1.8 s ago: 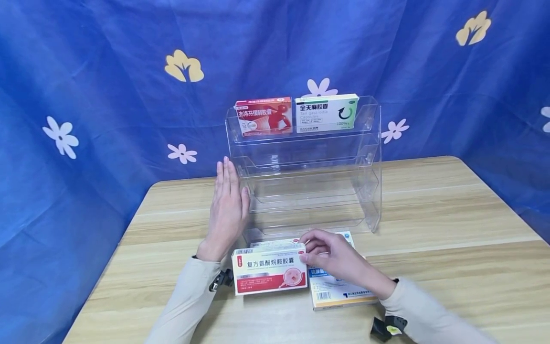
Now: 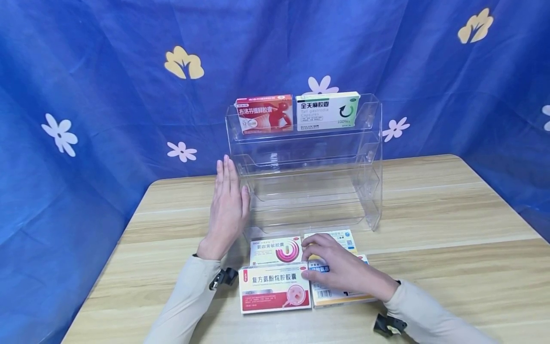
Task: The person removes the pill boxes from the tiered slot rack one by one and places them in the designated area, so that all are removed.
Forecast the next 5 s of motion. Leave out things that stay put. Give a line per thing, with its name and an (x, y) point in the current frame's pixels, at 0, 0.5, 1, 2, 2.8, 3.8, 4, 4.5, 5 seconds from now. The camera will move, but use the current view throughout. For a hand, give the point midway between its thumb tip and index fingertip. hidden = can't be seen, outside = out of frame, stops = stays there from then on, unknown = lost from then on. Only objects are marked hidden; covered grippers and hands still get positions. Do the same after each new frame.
right hand: (288, 272) (288, 264) (281, 293) (317, 214) (332, 154) (344, 106) stops

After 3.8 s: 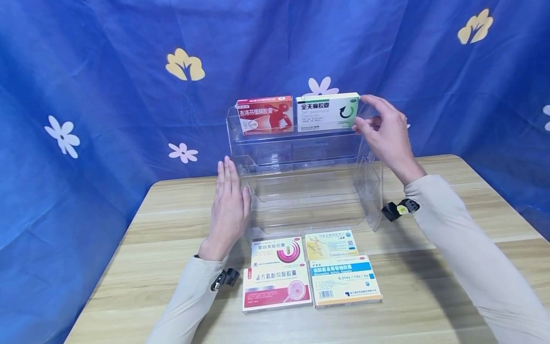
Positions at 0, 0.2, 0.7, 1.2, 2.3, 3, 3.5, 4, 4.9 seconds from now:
green and white medicine box: (327, 113) (327, 113) (325, 112) (326, 115) (337, 111) (348, 179) (350, 219) (353, 264) (361, 319)
right hand: (344, 107) (344, 107) (339, 107) (341, 108) (350, 101) (363, 163) (363, 201) (364, 242) (368, 292)

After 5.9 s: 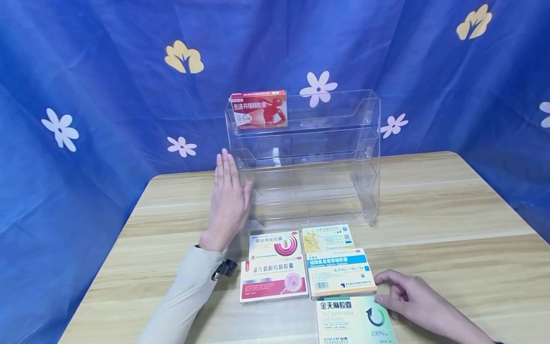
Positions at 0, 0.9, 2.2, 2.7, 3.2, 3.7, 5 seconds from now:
red ibuprofen box: (260, 110) (260, 110) (256, 114) (260, 108) (264, 103) (264, 101) (272, 99)
right hand: (361, 291) (290, 124) (263, 107) (267, 101) (273, 96) (274, 93) (281, 93)

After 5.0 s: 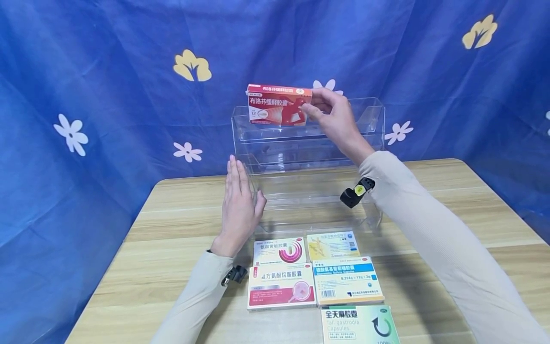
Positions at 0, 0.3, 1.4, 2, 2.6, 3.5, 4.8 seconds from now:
red ibuprofen box: (279, 105) (280, 110) (297, 134) (304, 162) (306, 179) (308, 221) (284, 319)
right hand: (288, 99) (289, 105) (308, 133) (316, 157) (318, 175) (318, 213) (292, 307)

